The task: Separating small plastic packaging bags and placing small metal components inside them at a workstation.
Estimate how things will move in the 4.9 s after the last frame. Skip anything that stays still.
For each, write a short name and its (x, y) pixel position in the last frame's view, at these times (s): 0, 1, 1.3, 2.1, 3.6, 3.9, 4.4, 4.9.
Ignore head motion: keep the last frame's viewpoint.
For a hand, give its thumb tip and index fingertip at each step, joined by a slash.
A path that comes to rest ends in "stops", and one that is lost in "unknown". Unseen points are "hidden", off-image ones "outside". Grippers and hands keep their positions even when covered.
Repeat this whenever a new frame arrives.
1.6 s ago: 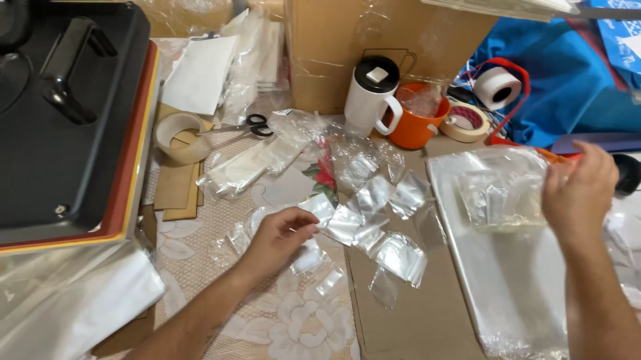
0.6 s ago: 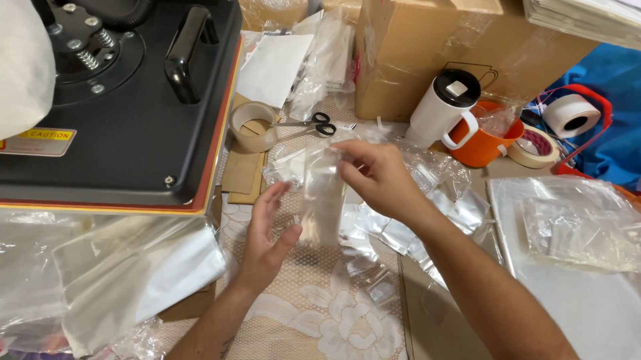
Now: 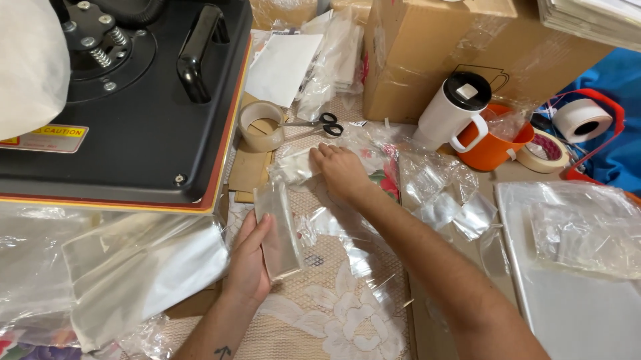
stack of clear plastic bags: (278, 230) (286, 228) (290, 228) (377, 221) (506, 271) (470, 267) (525, 242) (557, 189)
stack of clear plastic bags: (298, 166) (293, 162) (315, 159) hidden hidden hidden hidden hidden
large crinkled clear plastic bag: (426, 172) (426, 172) (426, 172) (426, 172) (460, 173) (447, 183) (448, 186) (408, 155)
left hand: (269, 215)/(270, 198) (273, 220)/(279, 210) (274, 215)/(278, 205) (373, 222)/(359, 199) (436, 223)/(463, 162) (437, 194)/(445, 174) (429, 209)/(437, 218) (403, 124)/(429, 105)
right hand: (324, 168)/(311, 148) (311, 177)/(309, 162) (322, 160)/(318, 161) (365, 245)/(372, 217) (513, 289)/(492, 245) (513, 284)/(484, 251) (514, 257)/(500, 217) (542, 208)/(535, 170)

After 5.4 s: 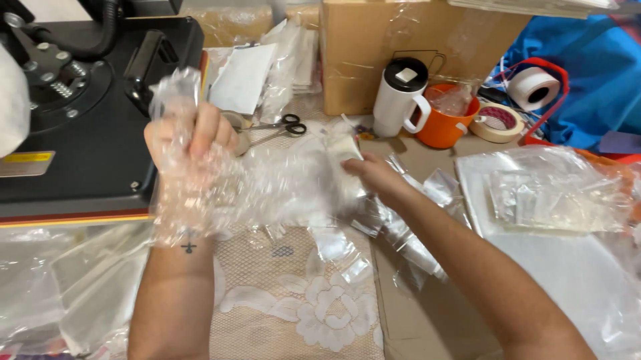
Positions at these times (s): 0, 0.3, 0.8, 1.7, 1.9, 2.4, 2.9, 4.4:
stack of clear plastic bags: (346, 165) (306, 171) (341, 201) (323, 162) (316, 162) (310, 161) stops
large crinkled clear plastic bag: (245, 185) (242, 222) (226, 202) (239, 232) (242, 236) (264, 225) (361, 111) (310, 225)
left hand: (183, 132)/(175, 146) (181, 171)/(165, 185) (131, 162)/(136, 165) (150, 172)/(151, 172) (161, 168)/(163, 167) (197, 176)/(188, 183) (285, 193)/(261, 159) (277, 208)/(285, 185)
right hand: (339, 164)/(346, 161) (292, 181)/(307, 180) (341, 214)/(350, 186) (324, 158)/(318, 152) (312, 160)/(333, 147) (343, 222)/(327, 220) (385, 192)/(395, 199) (340, 218)/(339, 216)

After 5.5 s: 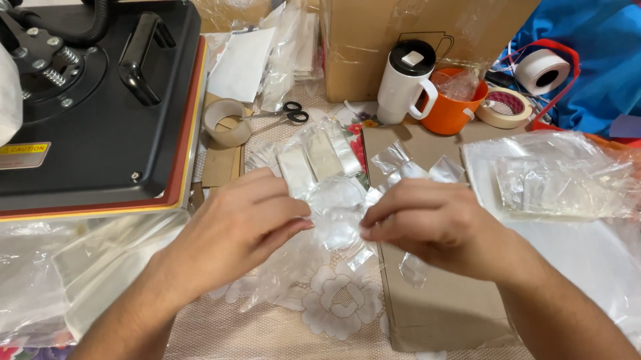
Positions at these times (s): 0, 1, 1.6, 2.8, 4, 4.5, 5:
stack of clear plastic bags: (322, 155) (322, 155) (322, 155) (295, 143) (273, 200) hidden hidden
large crinkled clear plastic bag: (316, 230) (327, 236) (318, 241) (247, 227) (274, 205) (279, 220) (263, 229)
left hand: (313, 224)/(301, 218) (317, 228)/(299, 247) (288, 251)/(273, 256) (230, 239)/(234, 211) (295, 248)/(320, 205) (249, 231)/(264, 180) (248, 241)/(273, 193)
right hand: (379, 241)/(366, 238) (364, 254)/(376, 254) (343, 143)/(342, 139) (310, 151)/(320, 155) (305, 230)/(282, 205) (294, 163)/(303, 137) (274, 168)/(287, 147)

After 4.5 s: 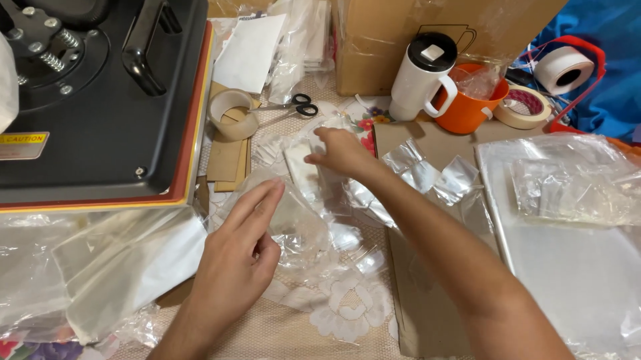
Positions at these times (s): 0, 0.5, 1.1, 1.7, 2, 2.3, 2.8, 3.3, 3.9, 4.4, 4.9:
stack of clear plastic bags: (303, 172) (299, 178) (315, 177) (363, 179) (363, 232) (311, 223) hidden hidden hidden hidden hidden
stack of clear plastic bags: (354, 152) (354, 152) (354, 152) (354, 152) (354, 152) (354, 152) (354, 152) (339, 149) (386, 200) (312, 198) hidden
large crinkled clear plastic bag: (295, 225) (281, 234) (283, 233) (299, 229) (310, 233) (304, 228) (308, 222) (307, 231) (312, 216) (305, 205) (293, 160)
left hand: (263, 235)/(281, 182) (262, 246)/(290, 196) (269, 247)/(297, 195) (275, 246)/(301, 195) (280, 237)/(310, 186) (278, 230)/(320, 178) (263, 229)/(297, 173) (269, 250)/(310, 202) (280, 223)/(320, 171) (271, 208)/(311, 160) (253, 152)/(285, 98)
right hand: (306, 160)/(316, 133) (285, 165)/(298, 142) (303, 168)/(305, 148) (374, 187)/(381, 167) (377, 251)/(383, 227) (320, 233)/(315, 221) (334, 124)/(332, 108) (334, 152)/(348, 141) (401, 214)/(412, 201) (314, 223)/(314, 205) (353, 113)/(324, 97)

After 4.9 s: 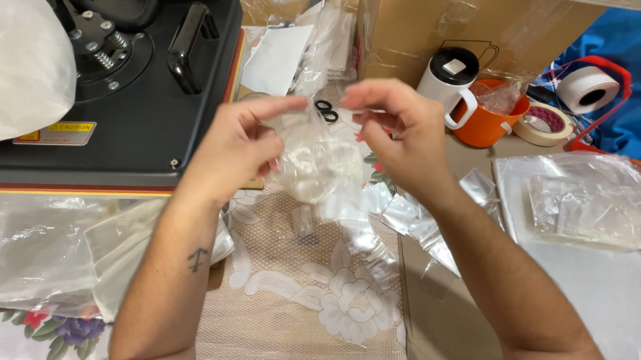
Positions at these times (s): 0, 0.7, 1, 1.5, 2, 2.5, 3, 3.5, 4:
large crinkled clear plastic bag: (312, 160) (391, 95) (361, 110) (361, 124) stops
small clear plastic bag: (302, 220) (302, 220) (302, 220) (298, 221) (300, 233) (375, 253) (389, 251) (395, 259) (423, 233)
left hand: (277, 149)/(310, 101) (379, 121)/(367, 60) (348, 163)/(362, 136) (293, 239)/(292, 213) (305, 249)/(300, 224) (372, 242)/(366, 236) (367, 244)/(369, 249) (406, 273)/(412, 223) (358, 236)/(365, 232)
right hand: (372, 118)/(347, 101) (376, 97)/(382, 94) (386, 86)/(385, 94) (413, 147)/(432, 127) (388, 254)/(384, 236) (368, 282)/(378, 231) (398, 244)/(398, 236) (399, 261)/(400, 258) (476, 216)/(475, 215)

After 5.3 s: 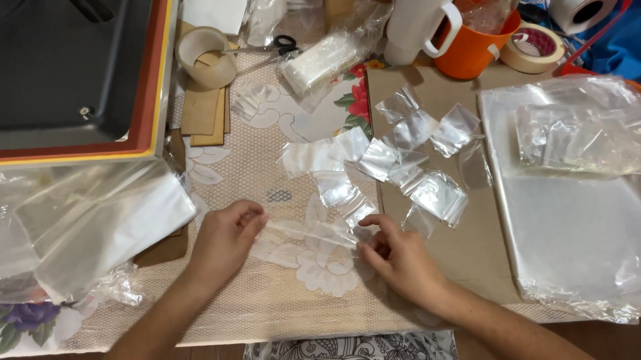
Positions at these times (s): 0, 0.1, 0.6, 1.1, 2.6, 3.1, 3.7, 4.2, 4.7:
small clear plastic bag: (311, 232) (301, 234) (304, 229) (288, 221) hidden (269, 214) (269, 214) (280, 224) (269, 224)
small clear plastic bag: (360, 212) (360, 212) (358, 212) hidden (317, 188) (318, 218) (318, 215) hidden hidden
left hand: (264, 218)/(266, 213) (259, 216)/(262, 185) (329, 278)/(312, 216) (323, 263)/(302, 204) (314, 197)/(309, 175) (302, 230)/(301, 220) (302, 270)/(328, 251) (297, 230)/(299, 211) (280, 209)/(285, 188)
right hand: (362, 248)/(360, 225) (356, 247)/(354, 228) (356, 258)/(336, 221) (346, 243)/(348, 198) (326, 191)/(325, 166) (333, 219)/(328, 210) (330, 237)/(330, 231) (308, 212)/(311, 198) (310, 193)/(311, 189)

